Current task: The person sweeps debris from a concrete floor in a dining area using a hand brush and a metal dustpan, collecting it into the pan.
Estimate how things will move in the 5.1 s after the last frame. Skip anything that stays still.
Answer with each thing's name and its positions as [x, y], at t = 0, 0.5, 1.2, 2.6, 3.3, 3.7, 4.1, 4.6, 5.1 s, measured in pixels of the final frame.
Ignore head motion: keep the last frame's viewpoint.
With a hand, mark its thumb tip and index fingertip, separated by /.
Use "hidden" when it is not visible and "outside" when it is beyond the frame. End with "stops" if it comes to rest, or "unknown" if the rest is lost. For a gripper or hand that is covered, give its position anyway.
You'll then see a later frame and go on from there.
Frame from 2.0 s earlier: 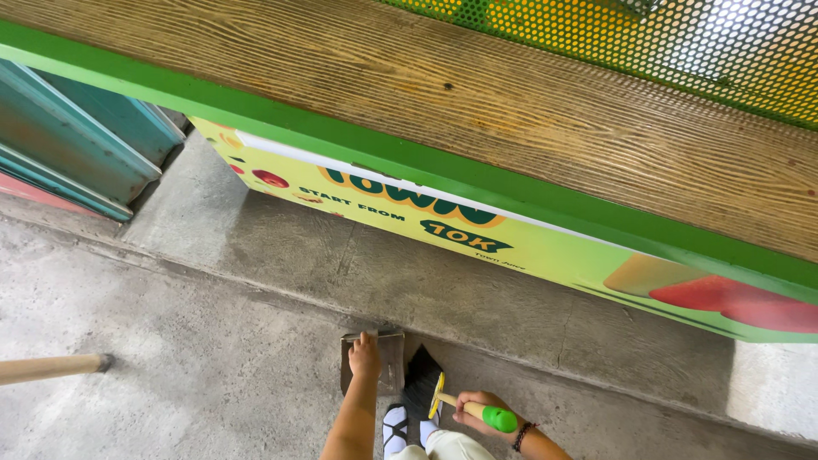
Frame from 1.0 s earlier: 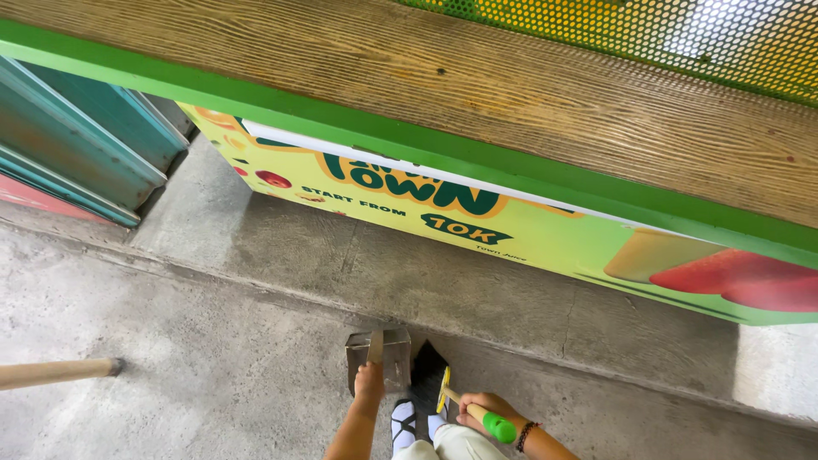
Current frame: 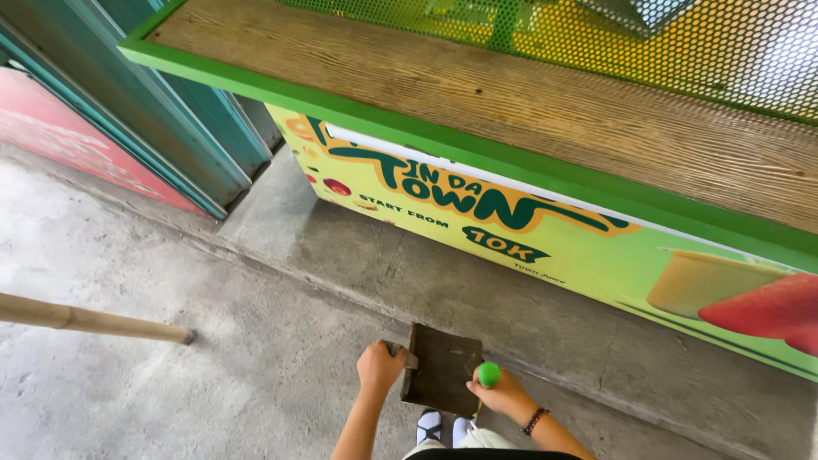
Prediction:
metal dustpan with wooden handle: [438, 368] [468, 334] [481, 312] [489, 319] [470, 335] [440, 368] [391, 392] outside outside
broom with green-tipped handle and black bristles: [482, 394] [530, 376] [545, 380] [546, 397] [540, 393] [516, 383] [487, 379] [437, 407] outside
left hand: [402, 346]/[389, 352] [421, 313]/[406, 321] [453, 291]/[439, 301] [474, 309]/[460, 285] [457, 319]/[440, 308] [416, 337]/[396, 333] [363, 390]/[341, 394] outside outside
right hand: [469, 385]/[477, 384] [517, 379]/[524, 376] [543, 383]/[545, 378] [551, 410]/[555, 406] [531, 383]/[542, 393] [499, 363]/[518, 376] [464, 357]/[487, 365] [408, 400]/[432, 393] outside/[356, 442]

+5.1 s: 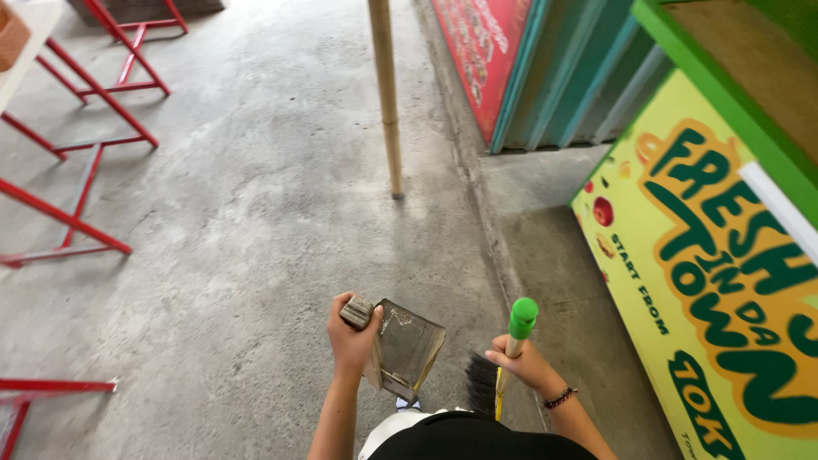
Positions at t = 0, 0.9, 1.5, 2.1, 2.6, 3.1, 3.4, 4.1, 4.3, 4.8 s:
metal dustpan with wooden handle: [404, 348] [312, 330] [300, 243] [271, 206] [208, 166] [196, 155] [188, 123] [169, 49] [162, 40] [142, 32]
broom with green-tipped handle and black bristles: [504, 373] [431, 293] [419, 231] [390, 200] [327, 180] [305, 151] [287, 126] [283, 89] [273, 83] [242, 62]
left hand: [380, 307]/[360, 299] [282, 303]/[264, 298] [265, 236]/[247, 233] [228, 193]/[211, 191] [187, 160]/[171, 158] [175, 137]/[162, 135] [162, 105]/[147, 102] [152, 40]/[138, 37] [148, 30]/[135, 27] [138, 20]/[126, 17]
right hand: [486, 354]/[512, 359] [412, 276]/[433, 278] [399, 223]/[414, 224] [369, 198]/[383, 195] [308, 181]/[319, 177] [294, 163]/[303, 161] [278, 139]/[287, 136] [272, 97]/[282, 93] [262, 90]/[271, 86] [230, 67]/[238, 67]

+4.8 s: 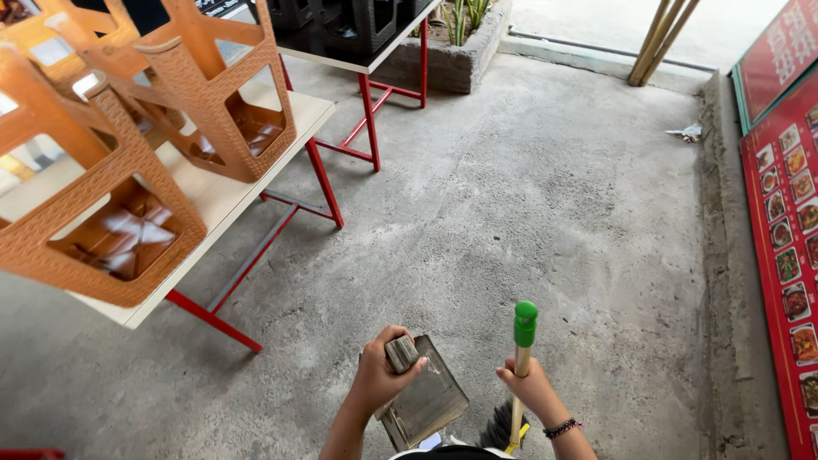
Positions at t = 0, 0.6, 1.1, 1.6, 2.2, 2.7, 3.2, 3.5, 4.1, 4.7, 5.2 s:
metal dustpan with wooden handle: [422, 397] [422, 338] [457, 264] [485, 193] [488, 138] [483, 119] [503, 96] [531, 70] [561, 33] [556, 13] [558, 10]
broom with green-tipped handle and black bristles: [520, 377] [524, 342] [553, 275] [564, 257] [550, 196] [547, 177] [563, 159] [583, 141] [598, 124] [590, 81] [589, 67]
left hand: [425, 363]/[410, 347] [427, 313]/[417, 299] [457, 240]/[445, 228] [481, 190]/[470, 181] [484, 128]/[477, 121] [484, 109]/[477, 101] [505, 82]/[498, 77] [525, 59]/[519, 55] [548, 28]/[544, 21] [554, 9]/[550, 3] [560, 5]/[557, 2]
right hand: [498, 371]/[511, 383] [514, 327]/[527, 339] [535, 265]/[546, 275] [546, 249]/[559, 257] [534, 193]/[544, 200] [535, 169]/[544, 176] [550, 155]/[561, 159] [568, 139]/[578, 142] [585, 119]/[596, 122] [577, 81]/[584, 84] [576, 67]/[581, 70]

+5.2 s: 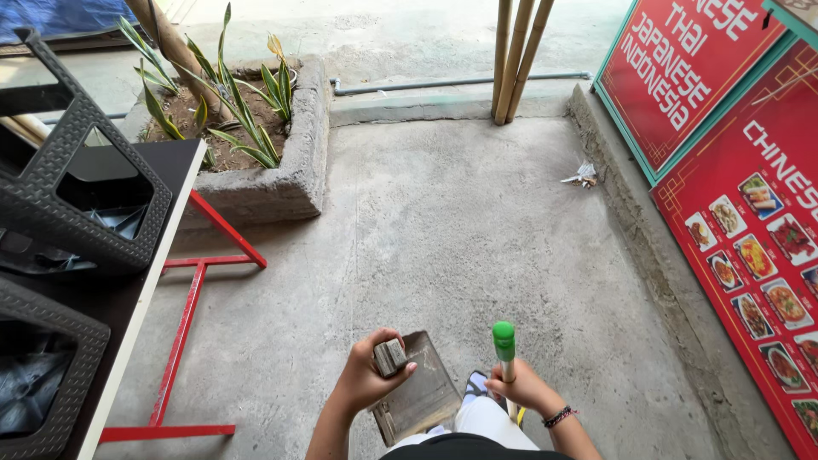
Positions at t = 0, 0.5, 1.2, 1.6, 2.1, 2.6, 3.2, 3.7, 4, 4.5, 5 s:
metal dustpan with wooden handle: [415, 390] [439, 294] [473, 178] [470, 152] [446, 111] [445, 95] [475, 54] [490, 22] [488, 16] outside outside
broom with green-tipped handle and black bristles: [509, 378] [510, 299] [532, 238] [534, 205] [501, 163] [499, 147] [519, 105] [535, 101] [542, 87] [535, 65] [530, 62]
left hand: [415, 369]/[403, 350] [438, 269]/[425, 256] [470, 183]/[458, 172] [465, 140]/[454, 131] [443, 102]/[435, 94] [446, 87]/[440, 80] [473, 46]/[465, 42] [485, 18]/[477, 11] [486, 7]/[479, 2] outside outside
right hand: [486, 383]/[498, 392] [494, 312]/[505, 317] [515, 244]/[524, 248] [516, 209]/[524, 214] [487, 173]/[494, 175] [486, 154]/[494, 156] [506, 114]/[513, 116] [522, 105]/[532, 107] [528, 91]/[533, 93] [521, 71]/[528, 74] [515, 66]/[521, 69]

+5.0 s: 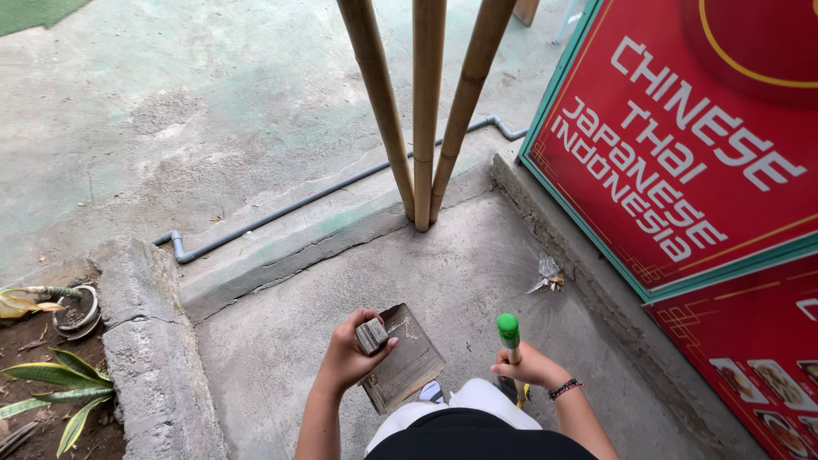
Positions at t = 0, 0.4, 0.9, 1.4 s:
metal dustpan with wooden handle: [401, 358] [415, 331] [447, 260] [488, 201]
broom with green-tipped handle and black bristles: [514, 358] [516, 345] [529, 304] [558, 284]
left hand: [397, 343]/[381, 325] [406, 323]/[393, 306] [438, 265]/[425, 250] [472, 210]/[461, 193]
right hand: [492, 371]/[504, 375] [496, 359]/[509, 361] [510, 317]/[522, 321] [539, 285]/[552, 290]

